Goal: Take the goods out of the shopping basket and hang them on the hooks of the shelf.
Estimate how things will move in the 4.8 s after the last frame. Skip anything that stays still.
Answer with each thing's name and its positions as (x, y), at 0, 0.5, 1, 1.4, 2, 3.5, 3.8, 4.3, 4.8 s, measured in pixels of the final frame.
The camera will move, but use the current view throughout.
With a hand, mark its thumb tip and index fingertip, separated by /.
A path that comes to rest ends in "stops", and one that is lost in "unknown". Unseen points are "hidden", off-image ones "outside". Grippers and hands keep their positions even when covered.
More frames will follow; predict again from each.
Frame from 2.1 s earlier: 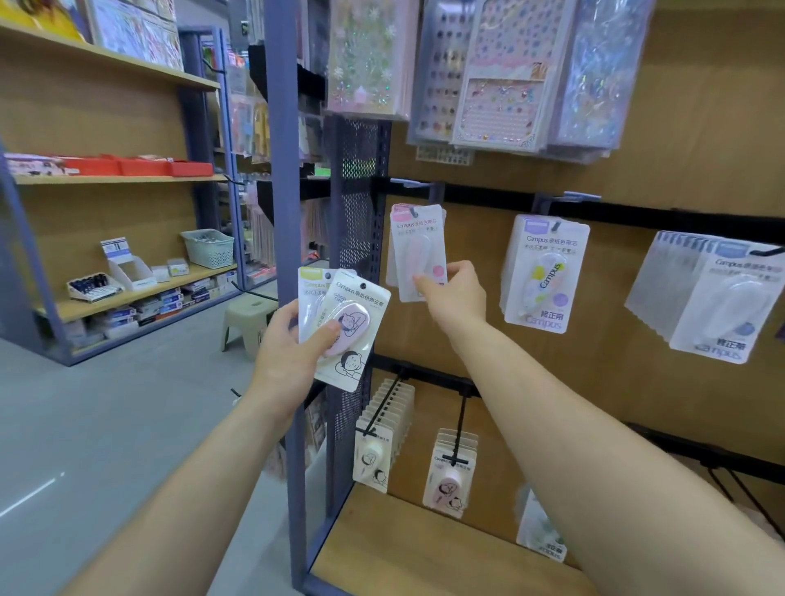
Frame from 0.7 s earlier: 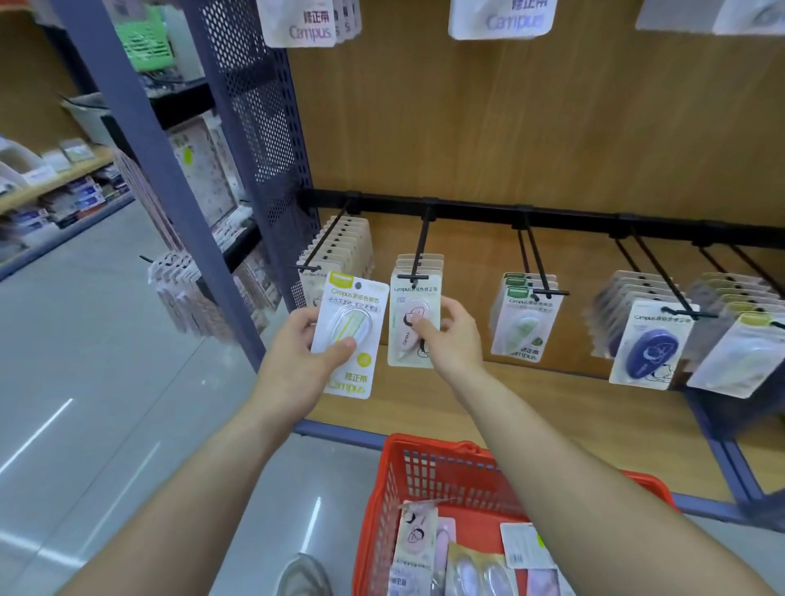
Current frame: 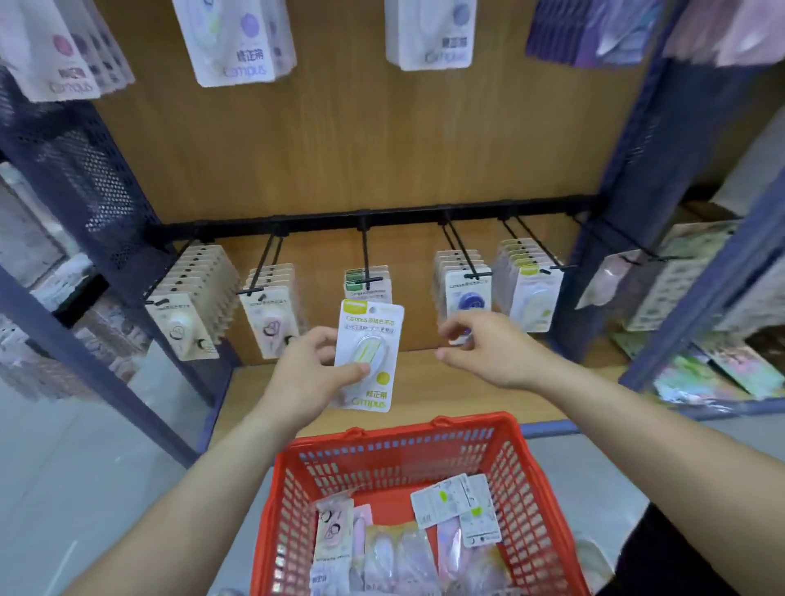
white and yellow correction tape pack: (367, 356) (520, 320) (524, 309) (526, 312) (522, 309) (535, 303) stops
white cartoon pack with pink correction tape: (442, 500) (442, 500) (442, 500) (442, 500) (442, 500) (438, 498) (448, 510) (441, 509) (410, 509)
white cartoon pack with pink correction tape: (480, 510) (480, 510) (480, 510) (480, 510) (480, 510) (456, 518) (448, 534) (461, 541) (455, 524)
left hand: (366, 371)/(357, 348) (536, 327)/(527, 310) (540, 311)/(538, 295) (543, 312)/(538, 300) (538, 307)/(534, 296) (426, 515)/(413, 486) (437, 529)/(425, 516) (447, 517)/(431, 509) (406, 523)/(401, 505)
right hand: (434, 353)/(438, 336) (594, 348)/(597, 339) (596, 352)/(597, 345) (592, 358)/(593, 350) (596, 364)/(597, 354) (454, 520)/(474, 501) (449, 515)/(460, 500) (453, 506)/(455, 502) (448, 514)/(444, 493)

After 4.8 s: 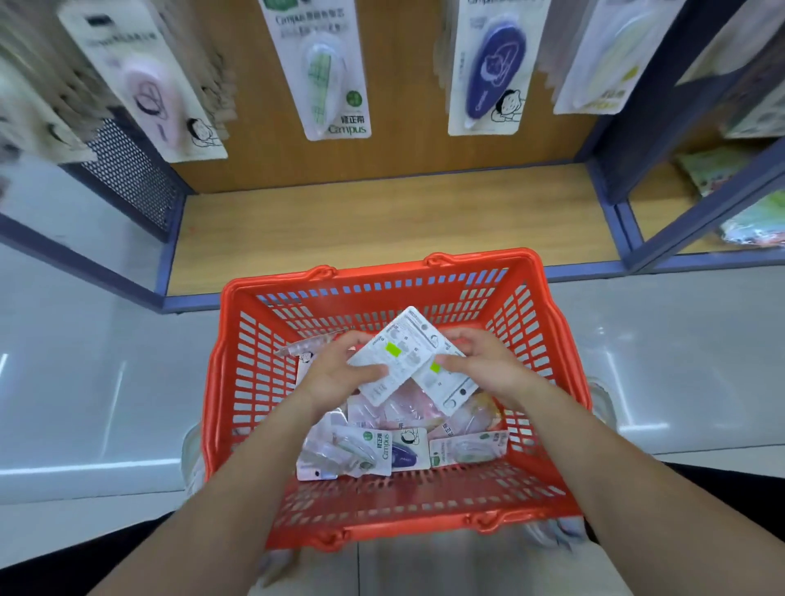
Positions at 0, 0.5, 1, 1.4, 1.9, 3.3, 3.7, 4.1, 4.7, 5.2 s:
white cartoon pack with pink correction tape: (392, 355) (360, 377) (392, 401) (399, 379) (384, 348) (353, 367) (366, 375) (364, 371) (354, 369) (345, 398)
white cartoon pack with pink correction tape: (443, 372) (456, 392) (491, 365) (460, 331) (344, 360) (332, 379) (345, 387) (343, 385) (334, 376) (306, 350)
pink and blue correction tape pack: (448, 390) (448, 390) (448, 390) (448, 390) (448, 390) (448, 390) (440, 391) (434, 386) (425, 367) (409, 316)
pink and blue correction tape pack: hidden hidden hidden hidden hidden hidden hidden hidden (441, 390) (420, 361)
left hand: (385, 372)/(380, 352) (341, 371)/(342, 322) (371, 393)/(360, 367) (393, 383)/(366, 368) (391, 357)/(376, 318) (348, 387)/(336, 366) (361, 391)/(347, 376) (358, 389)/(349, 373) (351, 376)/(342, 363) (348, 338)/(340, 317)
right hand: (435, 362)/(432, 340) (442, 365)/(429, 330) (442, 341)/(443, 320) (425, 311)/(435, 299) (404, 330)/(400, 303) (458, 377)/(451, 363) (450, 400)/(448, 380) (434, 392)/(434, 350) (422, 380)/(431, 347) (400, 331)/(427, 299)

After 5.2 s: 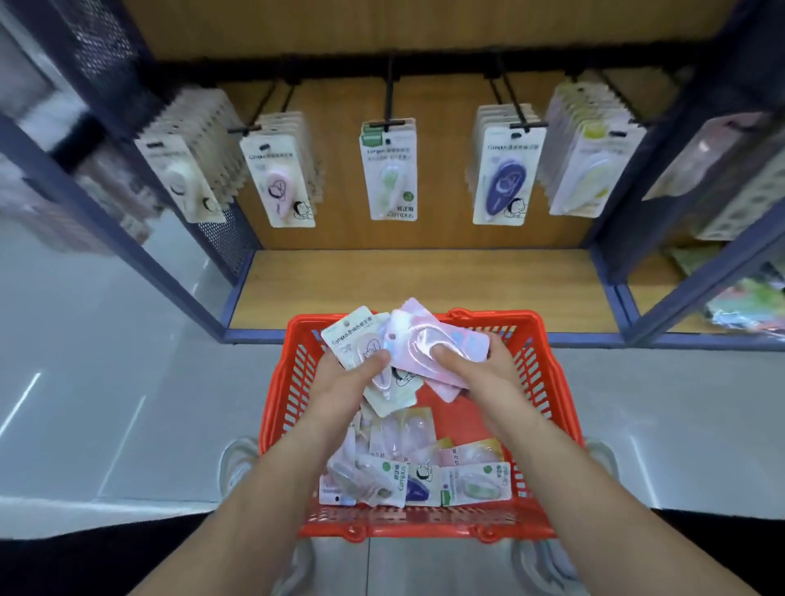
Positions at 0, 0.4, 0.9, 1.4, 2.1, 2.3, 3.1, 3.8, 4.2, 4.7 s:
white cartoon pack with pink correction tape: (390, 391) (371, 336) (364, 298) hidden hidden hidden hidden hidden hidden hidden
white cartoon pack with pink correction tape: (365, 356) (338, 281) (346, 227) (337, 209) (327, 217) (326, 214) (336, 172) (559, 77) outside outside
pink and blue correction tape pack: (435, 348) (446, 290) (448, 248) (426, 203) (426, 207) (437, 204) (478, 209) (738, 163) outside hidden
pink and blue correction tape pack: (442, 383) (426, 339) (414, 296) (396, 258) (381, 246) (380, 242) (394, 226) (597, 159) (624, 2) outside
left hand: (389, 359)/(384, 344) (373, 283)/(362, 260) (379, 222)/(369, 215) (363, 202)/(356, 193) (381, 206)/(374, 209) (396, 226)/(378, 209) (422, 189)/(388, 157) (618, 145)/(601, 69) outside outside
right hand: (428, 356)/(450, 338) (440, 317)/(457, 287) (441, 277)/(450, 253) (425, 209)/(420, 210) (423, 203)/(410, 215) (430, 198)/(415, 212) (465, 215)/(456, 199) (707, 199)/(709, 184) outside unknown

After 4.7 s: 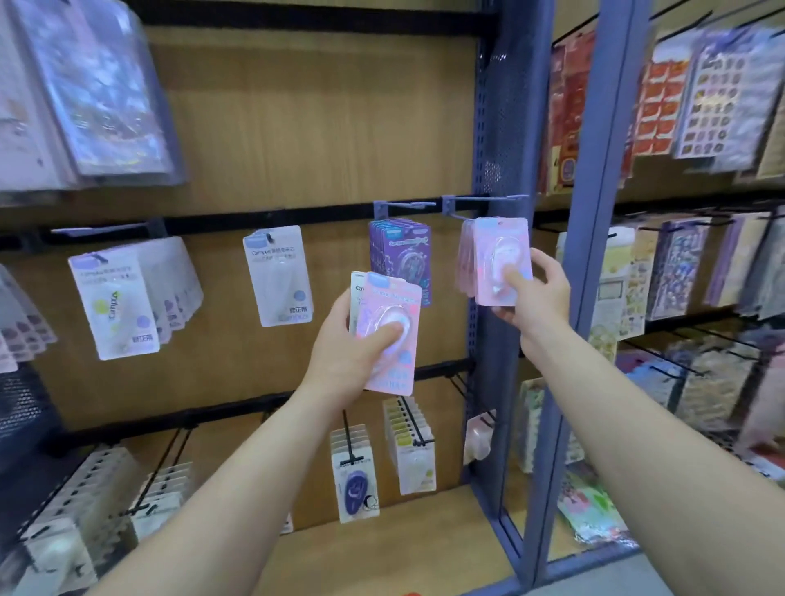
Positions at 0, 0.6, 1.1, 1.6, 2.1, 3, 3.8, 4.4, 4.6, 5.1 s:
white cartoon pack with pink correction tape: hidden hidden hidden hidden hidden (405, 301) (199, 419) outside outside outside
white cartoon pack with pink correction tape: (356, 301) (374, 290) (374, 290) (404, 299) (417, 306) (442, 311) (241, 404) (176, 571) (150, 572) (141, 554)
pink and blue correction tape pack: (503, 261) (497, 257) (482, 254) (482, 254) hidden hidden hidden hidden hidden hidden
pink and blue correction tape pack: (389, 334) (402, 320) (404, 317) (442, 312) (499, 250) (489, 257) (489, 257) hidden hidden hidden
left hand: (400, 325)/(388, 296) (410, 310)/(397, 284) (410, 304)/(397, 282) (418, 305)/(419, 284) (418, 297)/(405, 268) (432, 311)/(404, 278) (213, 435)/(197, 399) outside outside outside
right hand: (508, 267)/(520, 249) (506, 263)/(508, 249) (472, 294)/(470, 292) (448, 321)/(451, 324) (513, 254)/(518, 249) (444, 309)/(444, 300) (249, 390)/(257, 396) (196, 562)/(202, 550) (171, 567)/(174, 554) (160, 545)/(166, 537)

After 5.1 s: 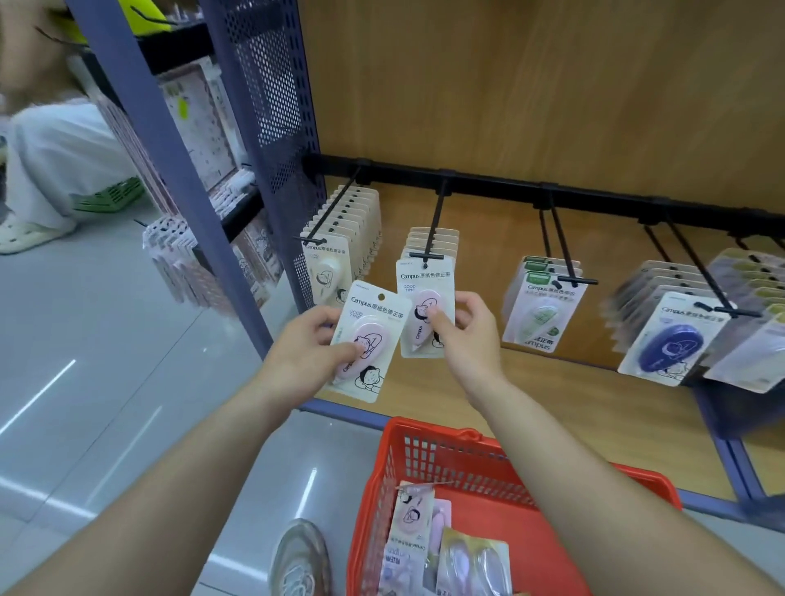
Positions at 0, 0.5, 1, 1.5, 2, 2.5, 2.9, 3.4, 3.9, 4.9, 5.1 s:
white cartoon pack with pink correction tape: (367, 342) (384, 318) (410, 303) (426, 281) stops
white cartoon pack with pink correction tape: (426, 307) (436, 282) (448, 282) hidden hidden hidden hidden hidden hidden hidden hidden
pink and yellow correction tape pack: (491, 568) (491, 568) (491, 568) (491, 568) (491, 568) (491, 568) (506, 577) (504, 553) (505, 555) (587, 546) (585, 545)
pink and yellow correction tape pack: (456, 563) (456, 563) (456, 563) (456, 563) (456, 563) (456, 563) (469, 567) (476, 541) (482, 545) (617, 546) (616, 545)
left hand: (359, 352)/(357, 330) (378, 328)/(376, 306) (406, 301)/(410, 277) (434, 297)/(392, 274) (435, 542)/(417, 506) (452, 560)/(437, 529) (477, 569)/(462, 559) (488, 540)/(483, 530) (505, 568)/(486, 540) outside/(521, 594) outside
right hand: (432, 306)/(438, 301) (437, 285)/(447, 292) (472, 327)/(479, 319) (501, 390)/(508, 381) (531, 532)/(539, 518) (496, 576)/(496, 532) (502, 582)/(505, 564) (505, 544)/(513, 524) (506, 544)/(506, 522) (574, 571)/(581, 549) (572, 569)/(579, 548)

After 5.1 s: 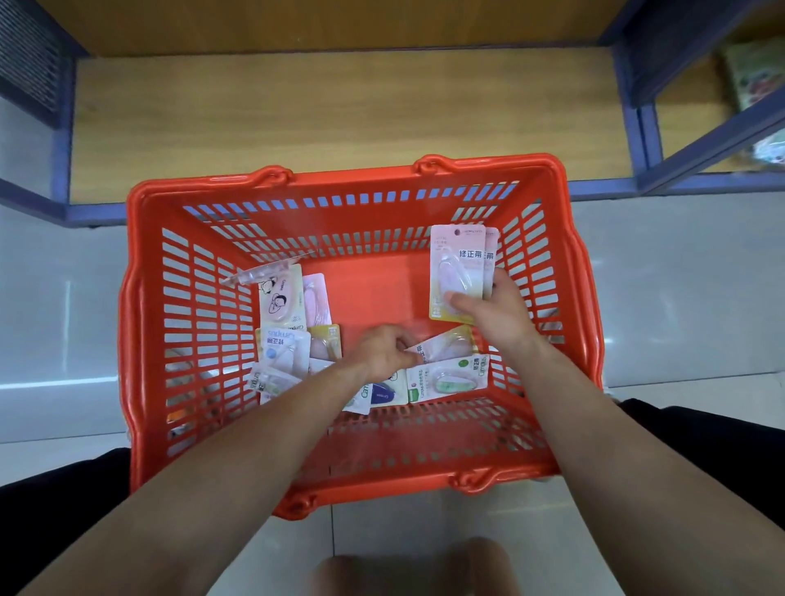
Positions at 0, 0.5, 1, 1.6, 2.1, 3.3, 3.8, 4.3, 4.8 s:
pink and yellow correction tape pack: (456, 272) (423, 291) (409, 289) (395, 271) hidden hidden hidden hidden hidden
pink and yellow correction tape pack: (489, 261) (449, 269) (432, 261) (424, 248) (373, 186) outside outside outside outside
pink and yellow correction tape packs: (439, 347) (379, 301) (365, 313) (340, 281) (249, 33) hidden hidden hidden outside
left hand: (423, 358)/(418, 349) (365, 283)/(370, 288) (357, 264)/(351, 298) (345, 259)/(345, 257) (375, 126)/(360, 60) outside outside outside outside
right hand: (444, 299)/(456, 276) (424, 316)/(424, 294) (418, 315)/(406, 293) (395, 290)/(399, 265) (445, 152)/(440, 112) outside outside outside outside

